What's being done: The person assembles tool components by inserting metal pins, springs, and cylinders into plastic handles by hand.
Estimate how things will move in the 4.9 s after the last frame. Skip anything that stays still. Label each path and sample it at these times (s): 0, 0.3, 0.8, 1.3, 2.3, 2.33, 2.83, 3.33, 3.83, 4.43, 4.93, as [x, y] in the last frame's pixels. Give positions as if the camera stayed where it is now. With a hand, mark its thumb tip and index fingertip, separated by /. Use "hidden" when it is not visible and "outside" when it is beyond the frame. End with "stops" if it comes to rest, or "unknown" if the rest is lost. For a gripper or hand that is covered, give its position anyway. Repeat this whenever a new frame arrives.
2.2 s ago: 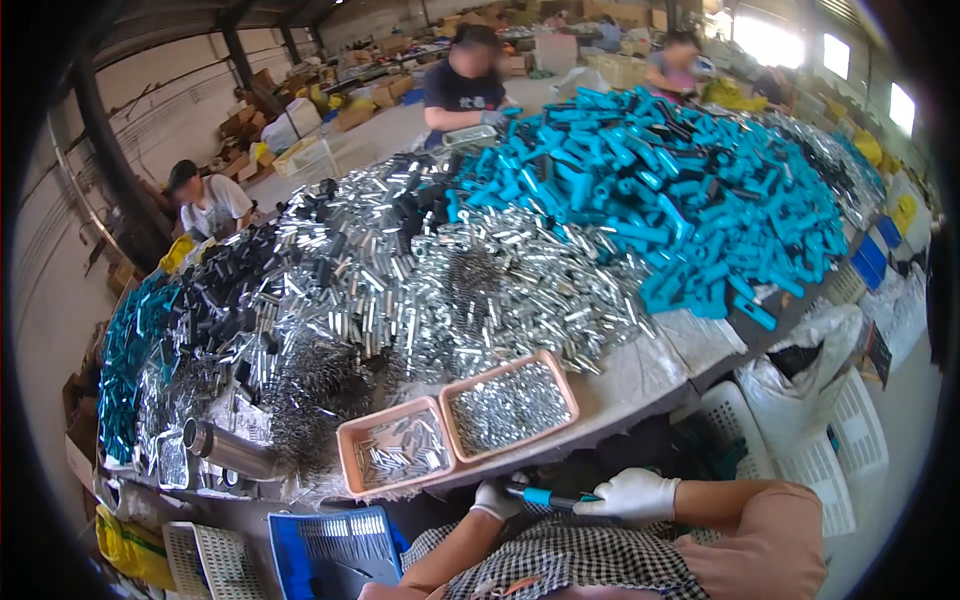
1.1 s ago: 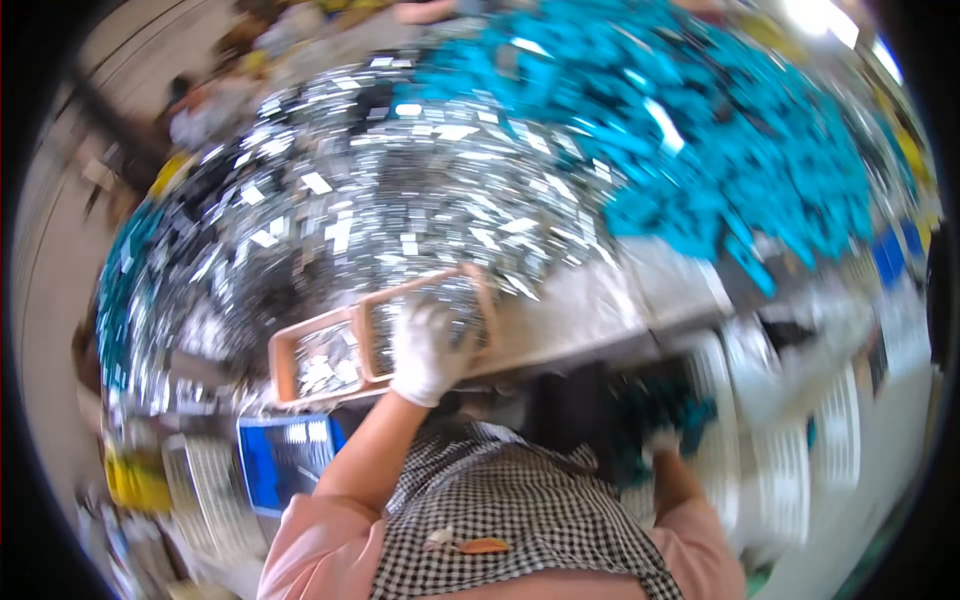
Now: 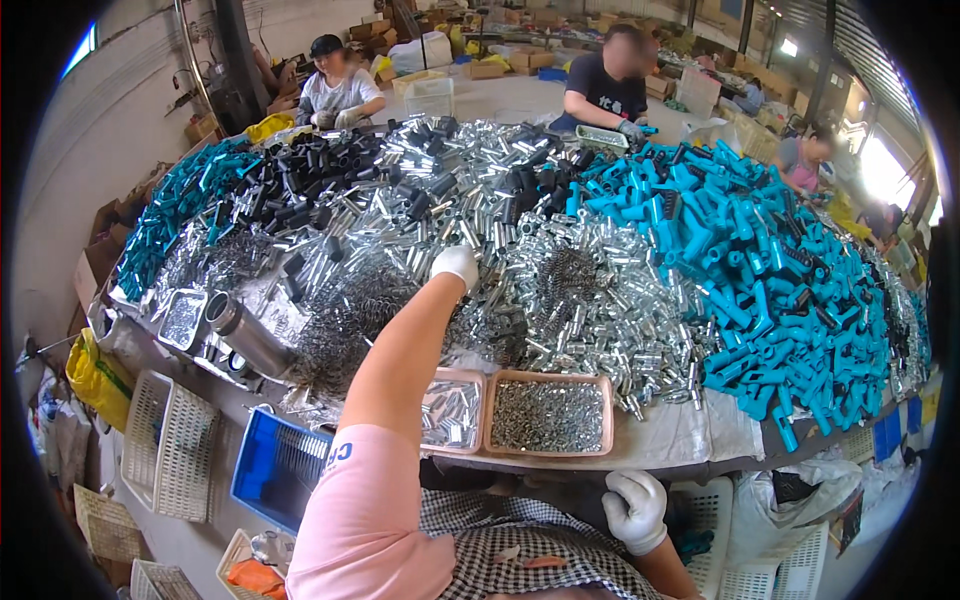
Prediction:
slotted metal tool body: hidden hidden hidden hidden [566, 493] [571, 489] [637, 416] [581, 431] [586, 393] [573, 390] [572, 397]
left hand: [473, 265]/[468, 256] [498, 270]/[489, 269] [491, 264]/[480, 261] [467, 270]/[461, 271] [562, 488]/[548, 471] [565, 504]/[565, 478] [467, 337]/[487, 292] [462, 279]/[459, 266] [423, 311]/[441, 282] [386, 340]/[442, 279] [387, 342]/[442, 288]
right hand: [606, 496]/[610, 484] [603, 495]/[607, 483] [560, 497]/[563, 481] [569, 504]/[572, 488] [556, 501]/[556, 474] [551, 509]/[552, 479] [645, 420]/[614, 435] [597, 460]/[581, 441] [588, 418]/[585, 397] [577, 414]/[575, 393] [571, 422]/[570, 402]

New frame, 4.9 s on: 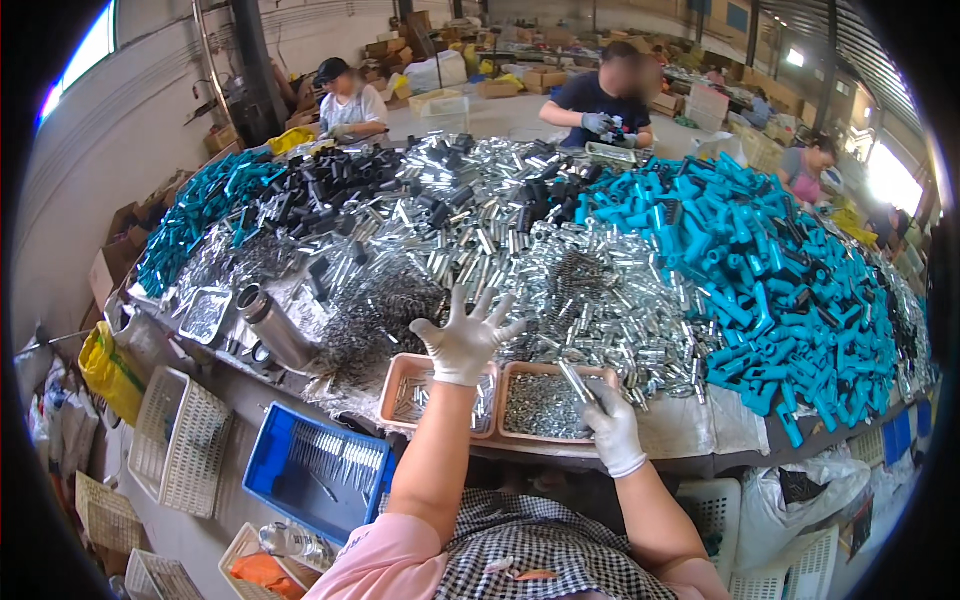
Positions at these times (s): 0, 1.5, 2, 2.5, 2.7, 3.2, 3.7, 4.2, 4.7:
slotted metal tool body: [581, 385] [579, 383] [632, 379] [592, 394] [596, 392] [593, 377] [594, 401] [573, 447] [550, 464]
small coil spring: hidden hidden hidden hidden hidden [524, 321] [493, 340] hidden hidden
left hand: [412, 328]/[462, 282] [500, 328]/[512, 294] [455, 291]/[459, 301] [456, 319]/[466, 315] [476, 316]/[483, 310] [526, 347]/[520, 333] [482, 353]/[488, 347] [540, 461]/[555, 424] [561, 481]/[562, 468]
right hand: [580, 408]/[579, 391] [580, 402]/[576, 388] [638, 401]/[626, 392] [604, 414]/[596, 397] [605, 410]/[597, 396] [598, 395]/[593, 383] [595, 417]/[596, 402] [594, 456]/[596, 442] [572, 472]/[556, 445]

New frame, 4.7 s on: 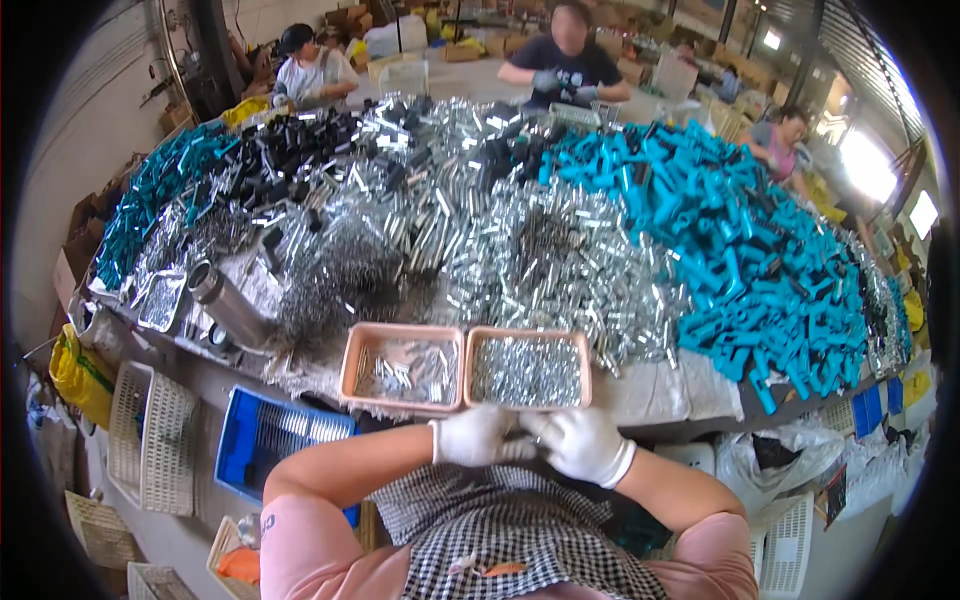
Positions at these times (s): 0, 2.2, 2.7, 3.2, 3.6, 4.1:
slotted metal tool body: [522, 436] [511, 439] [547, 436] [560, 442] [539, 437] [535, 437]
thin metal rod: hidden [310, 428] [450, 401] [485, 406] [492, 417] hidden
left hand: [535, 455]/[535, 439] [319, 436]/[322, 440] [423, 376]/[419, 363] [461, 385]/[456, 380] [477, 403]/[495, 408] [485, 410]/[507, 413]
right hand: [546, 445]/[527, 416] [514, 462]/[513, 444] [550, 456]/[558, 429] [563, 462]/[574, 436] [551, 462]/[561, 434] [542, 455]/[550, 429]

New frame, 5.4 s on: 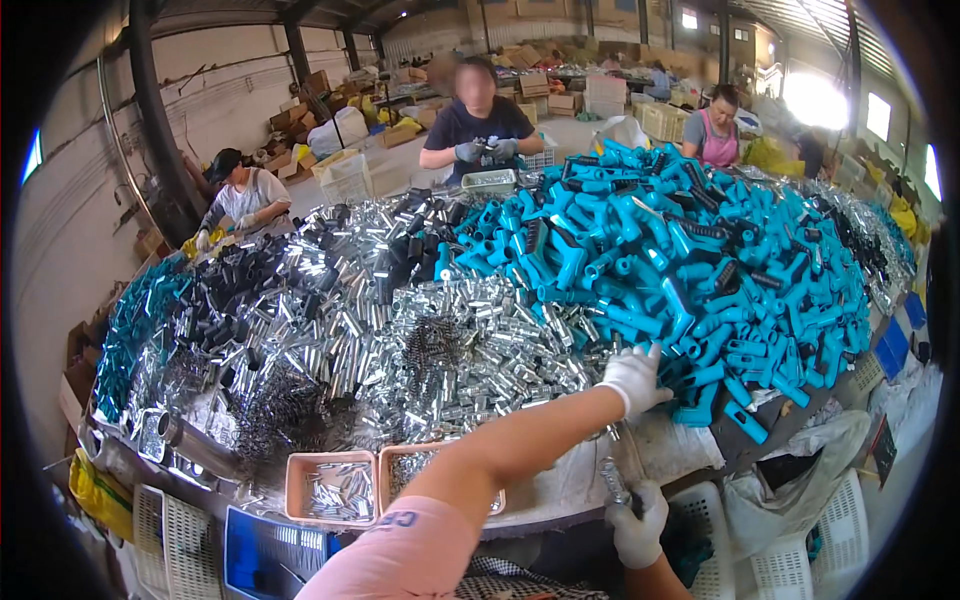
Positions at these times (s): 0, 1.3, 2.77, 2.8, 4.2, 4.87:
slotted metal tool body: [615, 483] [440, 538] hidden hidden hidden hidden
teal plastic handle: hidden [368, 515] [432, 541] [432, 544] [460, 576] [467, 565]
left hand: [662, 396]/[646, 347] [348, 504]/[335, 484] [368, 471]/[366, 466] [365, 471]/[362, 464] [447, 584]/[449, 560] [453, 582]/[457, 554]
right hand: [611, 508]/[618, 491] [441, 553]/[444, 532] [441, 564]/[431, 529] [440, 564]/[431, 530] [458, 596]/[463, 570] [488, 580]/[473, 544]

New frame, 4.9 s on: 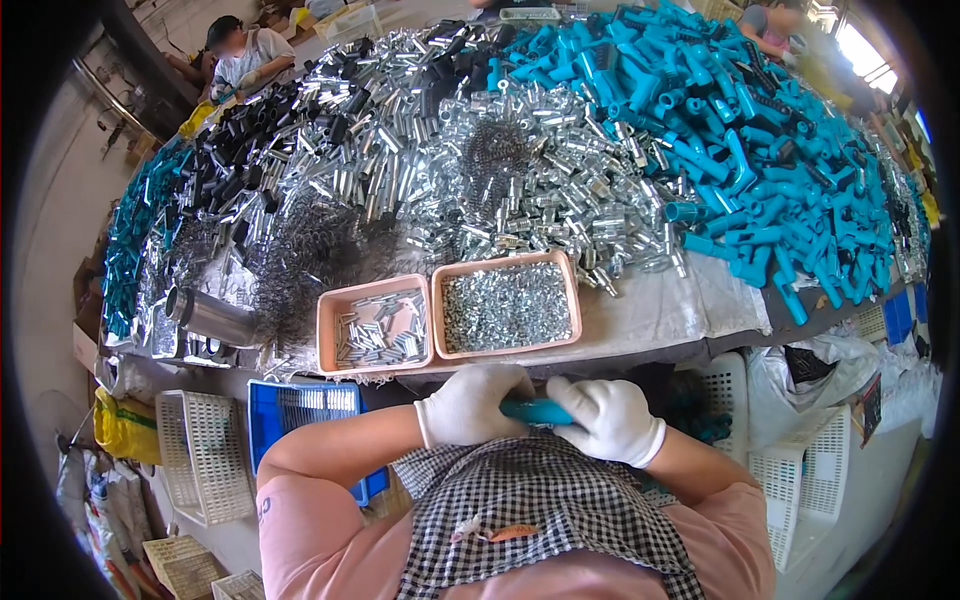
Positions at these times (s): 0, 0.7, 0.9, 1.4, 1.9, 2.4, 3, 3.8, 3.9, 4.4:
slotted metal tool body: hidden hidden hidden hidden hidden [613, 416] [585, 438] hidden hidden hidden
teal plastic handle: [538, 411] [557, 361] [541, 366] [542, 398] [549, 428] [574, 347] [542, 399] [535, 391] [533, 387] [528, 298]
left hand: [522, 433]/[525, 398] [474, 309]/[478, 302] [473, 329]/[484, 316] [519, 408]/[525, 386] [512, 423]/[517, 409] [494, 315]/[482, 316] [516, 388]/[526, 379] [513, 407]/[511, 378] [515, 401]/[511, 370] [425, 124]/[403, 111]
right hand: [558, 431]/[551, 383] [584, 399]/[584, 358] [570, 402]/[570, 362] [552, 426]/[552, 386] [553, 445]/[535, 378] [594, 381]/[576, 342] [564, 394]/[522, 382] [539, 423]/[530, 364] [535, 419]/[524, 356] [546, 322]/[529, 311]

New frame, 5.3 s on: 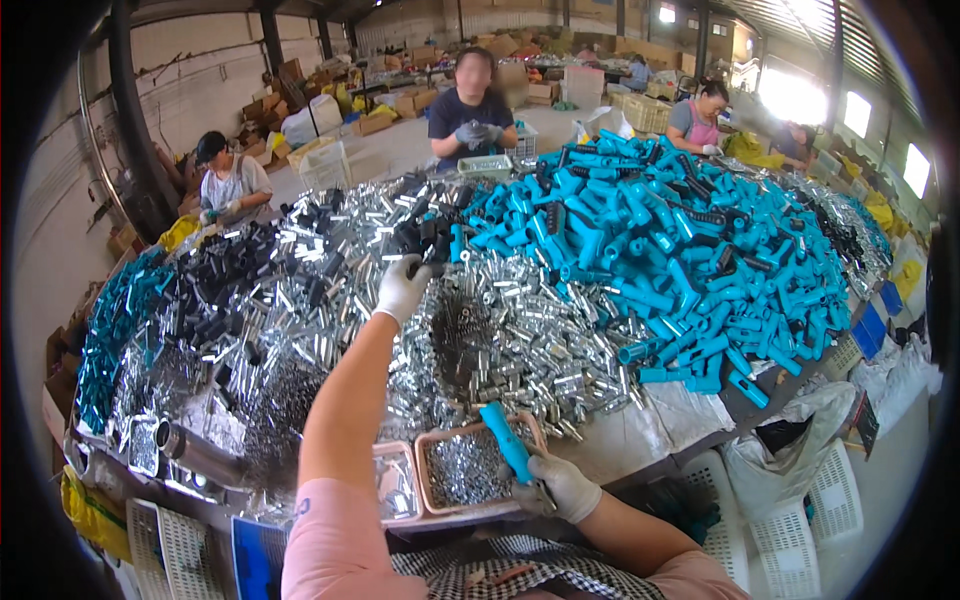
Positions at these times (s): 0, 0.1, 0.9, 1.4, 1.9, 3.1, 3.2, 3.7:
slotted metal tool body: [546, 498] [551, 497] [492, 594] hidden hidden hidden hidden hidden
teal plastic handle: [507, 442] [514, 443] [464, 548] [461, 545] [465, 559] [545, 533] [539, 532] [501, 543]
black grip sleeve: [422, 268] [426, 280] [453, 530] [457, 527] [464, 547] [551, 529] [545, 528] [507, 538]
left hand: [423, 272]/[414, 262] [419, 280]/[417, 275] [415, 508]/[453, 500] [464, 536]/[479, 534] [482, 580]/[490, 560] [554, 549]/[544, 530] [547, 550]/[536, 532] [513, 557]/[498, 545]
right hand: [530, 461]/[504, 444] [542, 460]/[510, 445] [470, 573]/[453, 568] [435, 419]/[433, 411] [481, 444]/[473, 429] [711, 376]/[708, 369] [711, 376]/[708, 368] [707, 387]/[694, 371]

